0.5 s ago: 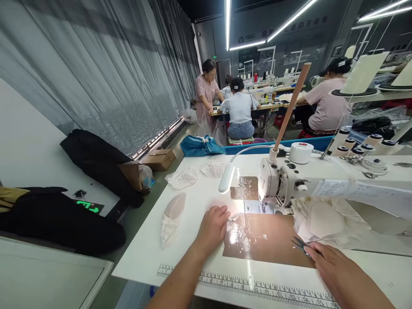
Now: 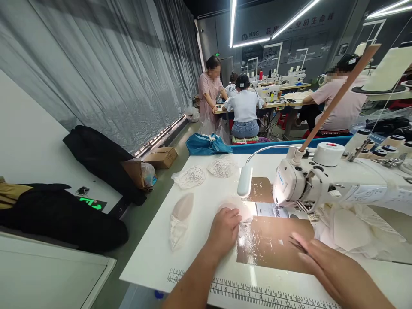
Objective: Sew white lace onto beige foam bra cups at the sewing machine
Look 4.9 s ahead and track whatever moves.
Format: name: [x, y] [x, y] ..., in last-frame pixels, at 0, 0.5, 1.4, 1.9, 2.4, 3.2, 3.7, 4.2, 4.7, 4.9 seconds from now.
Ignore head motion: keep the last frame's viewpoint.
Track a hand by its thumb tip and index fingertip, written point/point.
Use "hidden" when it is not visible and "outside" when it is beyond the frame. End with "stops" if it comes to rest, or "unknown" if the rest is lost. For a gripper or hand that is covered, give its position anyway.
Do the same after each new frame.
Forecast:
metal thread snips: [299, 246] [256, 219] [336, 254] stops
beige foam bra cup with white lace: [236, 210] [232, 212] [220, 220] [218, 216] [194, 219] stops
beige foam bra cup with white lace: [181, 218] [181, 218] [196, 230] [247, 259] [328, 305] [282, 265] [277, 258] [291, 299] [274, 284] [281, 276]
left hand: [235, 224]/[246, 222] [235, 224]/[245, 221] [191, 247]/[196, 242] [235, 240]/[231, 221] [248, 288]/[242, 235] [273, 277]/[276, 280] [266, 263]/[272, 259] [279, 289]/[274, 263] [244, 243]/[264, 248] [259, 264]/[259, 238]
right hand: [306, 254]/[291, 236] [267, 222]/[257, 214] unknown

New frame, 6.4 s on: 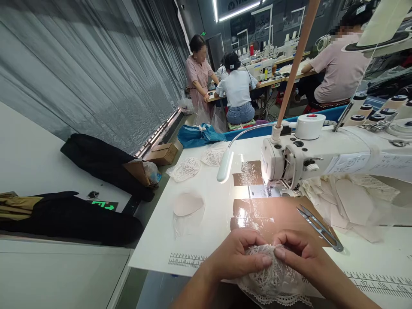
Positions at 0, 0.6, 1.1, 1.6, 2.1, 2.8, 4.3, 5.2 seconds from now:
beige foam bra cup with white lace: [270, 273] [241, 221] [250, 201] [259, 206] [253, 196] [250, 193] [264, 223] [256, 213]
left hand: [272, 264]/[270, 259] [226, 202]/[221, 213] [275, 216]/[273, 221] [267, 205]/[272, 200] [262, 200]/[271, 195] [256, 200]/[262, 191] [266, 211]/[269, 196] [260, 208]/[260, 212]
right hand: [272, 248]/[278, 259] [289, 226]/[282, 225] [282, 208]/[273, 212] [289, 212]/[271, 205] [288, 211]/[269, 200] [285, 210]/[269, 204] [287, 212]/[279, 216] [286, 216]/[275, 219]

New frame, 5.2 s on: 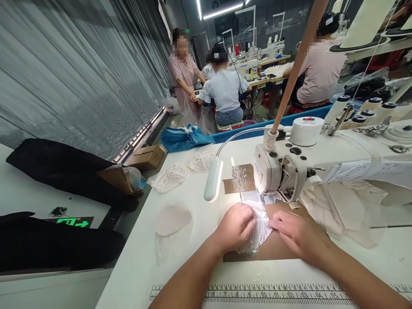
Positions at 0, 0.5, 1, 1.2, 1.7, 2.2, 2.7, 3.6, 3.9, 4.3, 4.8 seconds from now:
beige foam bra cup with white lace: [251, 226] [248, 222] [248, 222] [247, 222] [249, 222] [250, 218] [243, 207] [239, 195] [240, 194] [250, 222] [251, 223]
left hand: [255, 221]/[255, 225] [260, 235]/[271, 231] [260, 237]/[271, 231] [261, 236]/[271, 230] [259, 235]/[267, 221] [259, 228]/[268, 217] [255, 216]/[263, 206] [251, 210]/[263, 199] [250, 209]/[261, 198] [252, 213]/[249, 219] [263, 221]/[265, 213]
right hand: [283, 227]/[271, 231] [296, 241]/[274, 237] [291, 237]/[276, 238] [289, 234]/[272, 231] [293, 237]/[273, 233] [286, 232]/[276, 235] [279, 219]/[271, 221] [283, 216]/[263, 206] [283, 215]/[264, 208] [283, 215]/[268, 210] [282, 219]/[266, 212]

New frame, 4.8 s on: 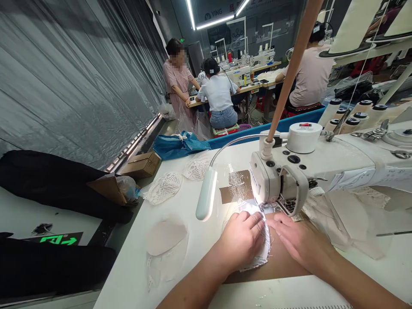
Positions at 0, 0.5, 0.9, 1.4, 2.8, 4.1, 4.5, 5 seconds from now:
beige foam bra cup with white lace: [251, 237] [250, 233] [248, 223] [243, 214] [241, 213] [240, 216] [241, 215] [240, 209]
left hand: [264, 234]/[265, 224] [261, 233]/[266, 219] [258, 234]/[268, 221] [258, 227]/[264, 216] [264, 236]/[266, 217] [260, 241]/[264, 235] [263, 242]/[266, 235] [262, 234]/[265, 219]
right hand: [284, 230]/[266, 223] [282, 228]/[266, 222] [283, 228]/[265, 222] [281, 228]/[263, 216] [284, 228]/[266, 217] [281, 240]/[269, 244] [279, 235]/[266, 234] [283, 234]/[263, 223]

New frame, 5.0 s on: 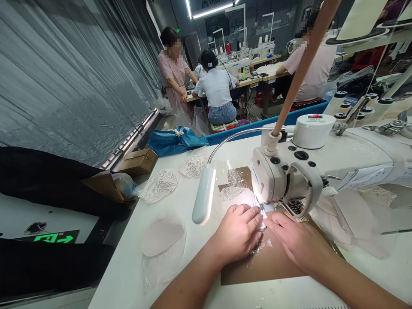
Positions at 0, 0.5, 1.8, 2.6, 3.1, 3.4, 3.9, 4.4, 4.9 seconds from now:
beige foam bra cup with white lace: [163, 243] [163, 243] [163, 243] [156, 255] [274, 273] [274, 259] [266, 257] [257, 247] [256, 247]
beige foam bra cup with white lace: [239, 208] [241, 204] [236, 192] [220, 192] stops
left hand: [263, 233]/[266, 218] [257, 224]/[261, 225] [255, 217]/[255, 203] [162, 232]/[156, 224] [258, 254]/[259, 228] [259, 233]/[263, 228] [268, 242]/[265, 216] [259, 235]/[264, 216] [271, 251]/[267, 229]
right hand: [285, 233]/[264, 221] [281, 221]/[267, 211] [283, 227]/[265, 219] unknown

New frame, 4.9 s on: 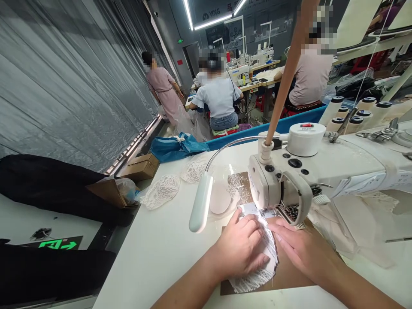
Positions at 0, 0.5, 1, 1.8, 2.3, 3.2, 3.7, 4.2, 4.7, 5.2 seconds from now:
beige foam bra cup with white lace: [256, 255] [252, 249] [252, 240] [250, 233] [246, 226] [244, 221] stops
left hand: [271, 260]/[267, 236] [262, 248]/[261, 229] [260, 247]/[268, 231] [257, 238]/[267, 223] [257, 230]/[262, 217] [252, 236]/[264, 230] [259, 245]/[261, 232] [258, 239]/[253, 239] [254, 236]/[253, 240] [258, 245]/[265, 228]
right hand: [285, 234]/[267, 226] [282, 235]/[264, 229] [283, 230]/[266, 221] [284, 232]/[264, 221] [283, 235]/[263, 222] [285, 240]/[263, 230] [285, 234]/[265, 224] [284, 238]/[267, 234] [286, 238]/[265, 231] [290, 243]/[268, 232]

